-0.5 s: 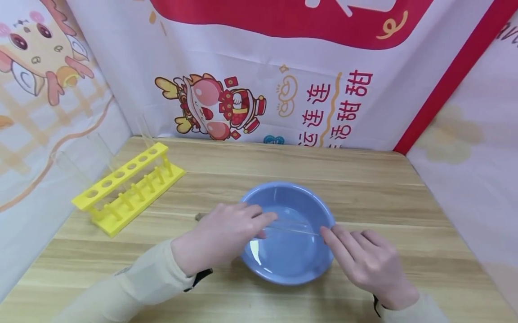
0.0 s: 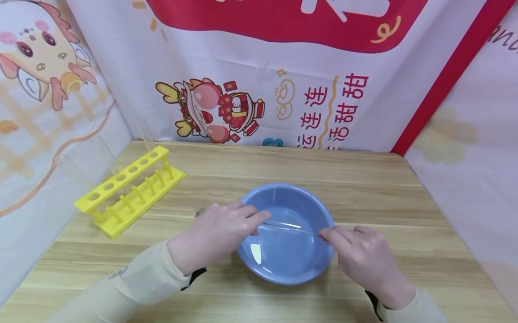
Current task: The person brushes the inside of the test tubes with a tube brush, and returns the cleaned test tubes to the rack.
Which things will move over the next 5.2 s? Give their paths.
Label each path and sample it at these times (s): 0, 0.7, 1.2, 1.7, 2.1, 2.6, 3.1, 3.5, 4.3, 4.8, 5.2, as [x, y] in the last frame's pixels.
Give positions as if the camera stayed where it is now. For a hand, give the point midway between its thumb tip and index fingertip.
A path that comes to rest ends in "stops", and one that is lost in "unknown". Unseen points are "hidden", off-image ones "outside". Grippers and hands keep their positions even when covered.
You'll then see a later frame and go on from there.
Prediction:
wire tube brush: [264, 225] [282, 225] [297, 228] [307, 232] [312, 233] [311, 229] [312, 239] [299, 240] [271, 233] [264, 228] [263, 227]
clear glass test tube: [248, 223] [242, 216] [235, 212] [235, 211] [236, 211] [230, 211] [232, 218] [236, 220] [246, 224] stops
left hand: [258, 226] [252, 221] [247, 216] [244, 213] [243, 214] [236, 212] [240, 219] [245, 224] [256, 227] stops
right hand: [320, 233] [332, 239] [346, 246] [358, 251] [363, 253] [363, 244] [373, 248] [355, 249] [324, 251] [321, 244] [324, 238]

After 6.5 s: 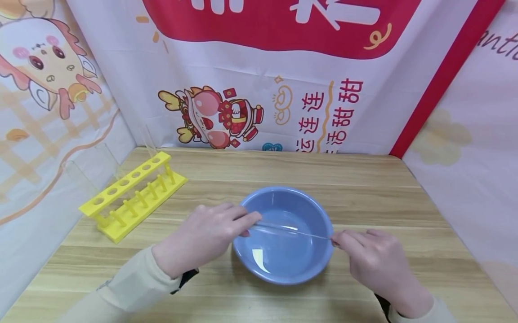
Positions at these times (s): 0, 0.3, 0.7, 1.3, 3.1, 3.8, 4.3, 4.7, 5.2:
wire tube brush: [278, 230] [288, 228] [298, 230] [309, 233] hidden [265, 238] [258, 235] stops
clear glass test tube: [240, 223] [238, 219] [231, 216] [230, 216] [231, 229] [249, 233] stops
left hand: [252, 226] [248, 223] [241, 220] [236, 218] [239, 231] [256, 237] stops
right hand: [331, 242] [342, 240] [355, 242] [364, 251] unknown

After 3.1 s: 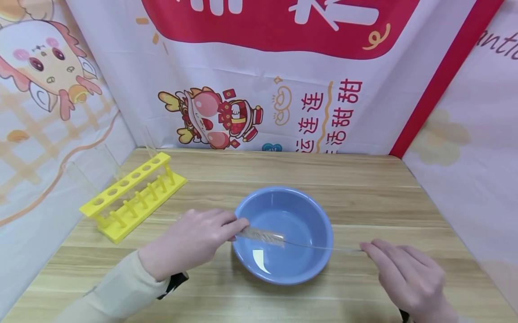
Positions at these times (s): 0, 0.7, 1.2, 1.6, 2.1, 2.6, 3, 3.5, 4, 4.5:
wire tube brush: hidden [264, 238] [257, 235] [257, 234] [259, 235] [272, 228] [283, 227] [293, 229] [306, 229] [320, 231]
clear glass test tube: [230, 229] [249, 233] [245, 232] [245, 231] [246, 232] [234, 223] [226, 216] [221, 214] [219, 210] [212, 206]
left hand: [238, 232] [255, 237] [255, 235] [254, 232] [255, 236] [245, 226] [236, 220] [232, 217] [229, 211] [223, 208]

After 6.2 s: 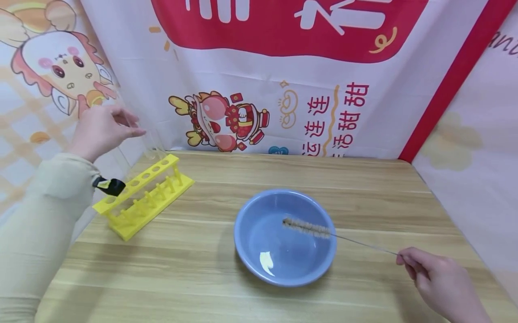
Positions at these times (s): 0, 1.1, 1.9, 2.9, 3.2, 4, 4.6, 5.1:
wire tube brush: [348, 240] [347, 240] [347, 241] [343, 246] [343, 246] [333, 246] [308, 248] [318, 236]
clear glass test tube: [139, 132] [140, 143] [140, 148] stops
clear glass test tube: [158, 144] [158, 144] [158, 144] [154, 142] [156, 141] [189, 131] [207, 209] [203, 212]
left hand: [141, 128] [145, 136] [142, 144] [158, 143] [160, 140] [185, 116] [229, 211] [218, 214]
right hand: [398, 262] [398, 261] [396, 260] [392, 265] [391, 265] [379, 262] [346, 251] [364, 249]

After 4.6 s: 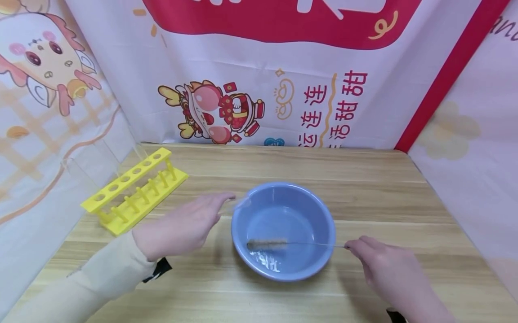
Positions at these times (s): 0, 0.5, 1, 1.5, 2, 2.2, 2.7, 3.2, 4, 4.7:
wire tube brush: [308, 244] [318, 231] [322, 230] [321, 231] [303, 236] [291, 233] [270, 223] [268, 224] [271, 227] [283, 230]
clear glass test tube: [202, 208] [199, 211] [203, 208] [205, 209] [224, 214] [229, 215] [258, 218] [257, 221] [250, 222] [236, 217]
left hand: [226, 208] [214, 211] [217, 207] [222, 211] [239, 221] [246, 222] [274, 224] [272, 225] [257, 228] [244, 221]
right hand: [347, 247] [365, 244] [375, 248] [375, 250] [355, 250] [343, 249] [325, 244] [327, 228] [323, 237] [332, 249]

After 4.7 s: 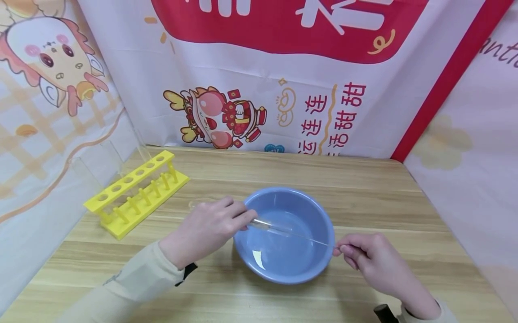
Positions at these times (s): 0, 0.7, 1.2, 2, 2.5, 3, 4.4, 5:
wire tube brush: [285, 232] [299, 236] [307, 238] [310, 236] [293, 238] [271, 236] [263, 235] [282, 236]
clear glass test tube: [240, 218] [230, 216] [234, 216] [234, 221] [236, 223] [247, 228] [249, 233] [239, 225]
left hand: [248, 223] [240, 220] [239, 220] [240, 225] [244, 227] [254, 228] [254, 235] [246, 229]
right hand: [332, 251] [347, 256] [354, 257] [380, 253] [349, 257] [326, 258] [321, 245] [334, 248]

